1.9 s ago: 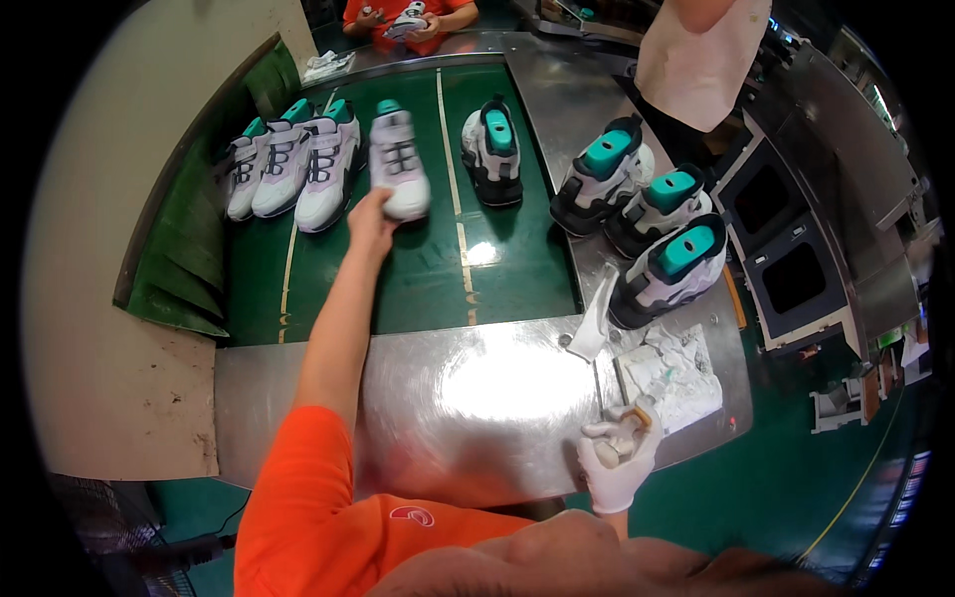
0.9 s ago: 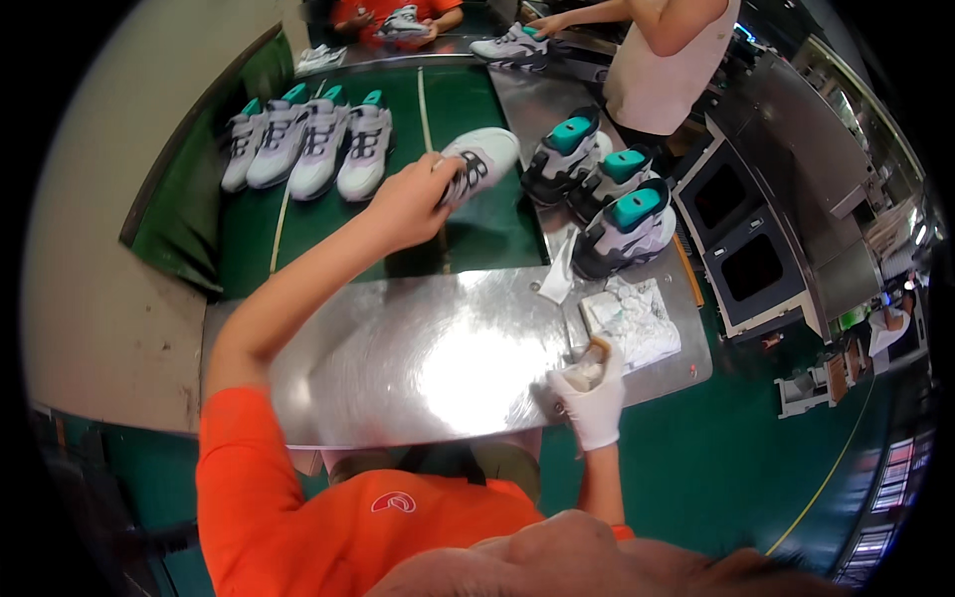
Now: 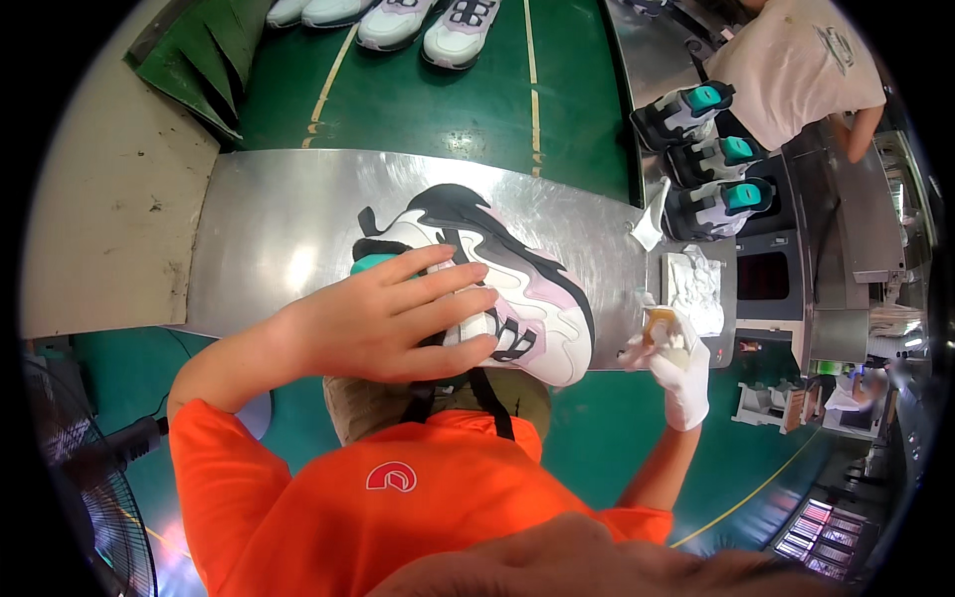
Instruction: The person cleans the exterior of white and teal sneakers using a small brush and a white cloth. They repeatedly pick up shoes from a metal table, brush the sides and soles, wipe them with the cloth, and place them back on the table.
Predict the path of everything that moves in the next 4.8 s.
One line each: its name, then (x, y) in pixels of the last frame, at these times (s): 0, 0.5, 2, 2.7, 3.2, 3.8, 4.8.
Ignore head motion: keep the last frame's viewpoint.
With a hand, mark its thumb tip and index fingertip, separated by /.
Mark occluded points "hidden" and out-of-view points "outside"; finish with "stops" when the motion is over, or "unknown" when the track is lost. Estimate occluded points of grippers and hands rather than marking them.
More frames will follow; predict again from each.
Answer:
white and lilac sneaker with teal insert: (477, 288) (472, 281) (480, 285) (478, 290) (478, 309) (473, 308) (481, 304)
clear syringe with teal tip: (654, 334) (566, 274) (600, 301) (623, 334) (625, 342) (619, 362) (620, 372)
left hand: (445, 335)/(480, 341) (467, 333)/(488, 329) (461, 332)/(490, 320) (451, 342)/(470, 317) (466, 378)/(485, 357) (469, 389)/(486, 365) (470, 384)/(497, 353)
right hand: (650, 351)/(651, 313) (676, 380)/(596, 291) (713, 376)/(630, 304) (714, 419)/(633, 348) (700, 423)/(632, 353) (674, 453)/(634, 376) (624, 476)/(613, 388)

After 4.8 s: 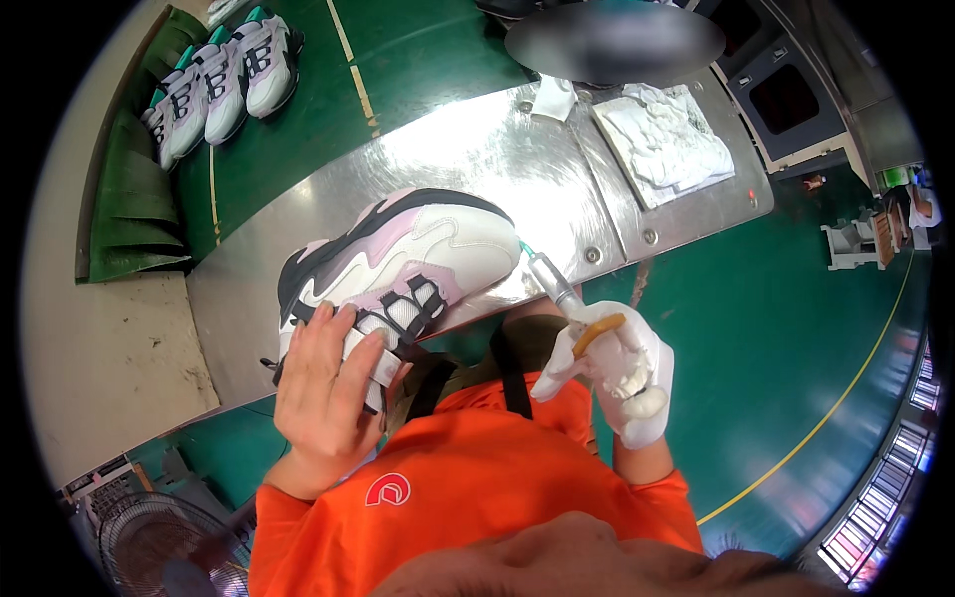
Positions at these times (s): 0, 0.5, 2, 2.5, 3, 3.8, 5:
white and lilac sneaker with teal insert: (391, 281) (396, 226) (246, 253) (357, 290) (384, 282) (381, 209) (408, 253)
clear syringe with teal tip: (555, 285) (527, 264) (325, 201) (674, 15) outside (621, 201) (577, 79)
left hand: (391, 366)/(371, 332) (353, 287)/(329, 215) (183, 168)/(230, 107) (436, 215)/(426, 121) (476, 216)/(460, 115) (459, 114)/(457, 73) (530, 229)/(548, 145)
right hand: (612, 426)/(565, 307) (546, 416)/(531, 310) (476, 385)/(360, 250) (620, 356)/(711, 76) (525, 262)/outside (580, 217)/(636, 156) (609, 253)/(563, 139)

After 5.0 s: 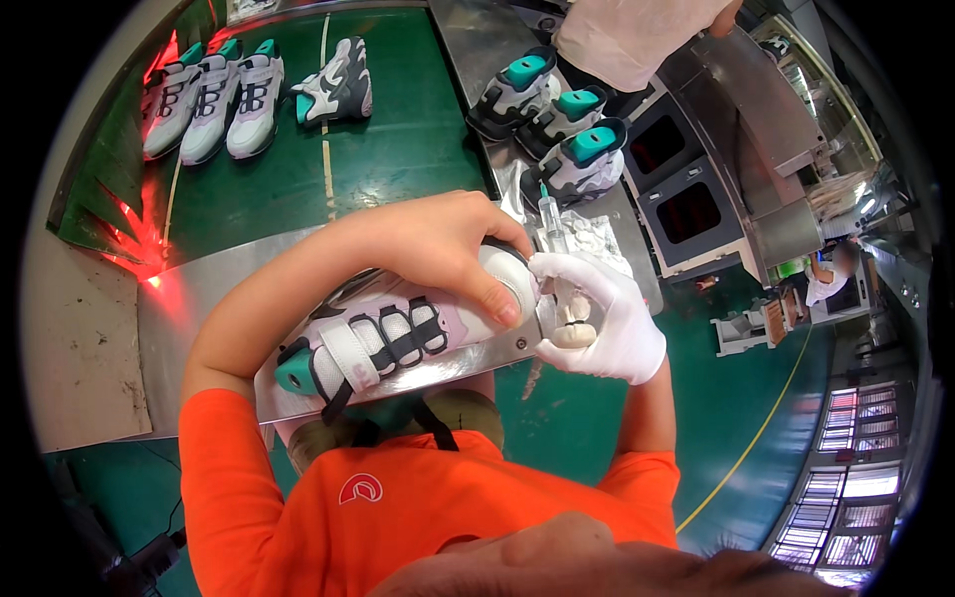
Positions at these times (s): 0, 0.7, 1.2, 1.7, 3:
white and lilac sneaker with teal insert: (406, 328) (381, 191) (398, 70) (484, 288) (508, 323)
clear syringe with teal tip: (552, 227) (544, 312) (539, 316) (570, 320) (668, 294)
left hand: (509, 325)/(516, 266) (395, 96)/(386, 89) (400, 33)/outside (532, 242)/(551, 178) (587, 297)/(599, 255)
right hand: (549, 345)/(536, 267) (513, 320)/(556, 273) (510, 326)/(553, 280) (552, 339)/(572, 293) (763, 405)/(699, 305)

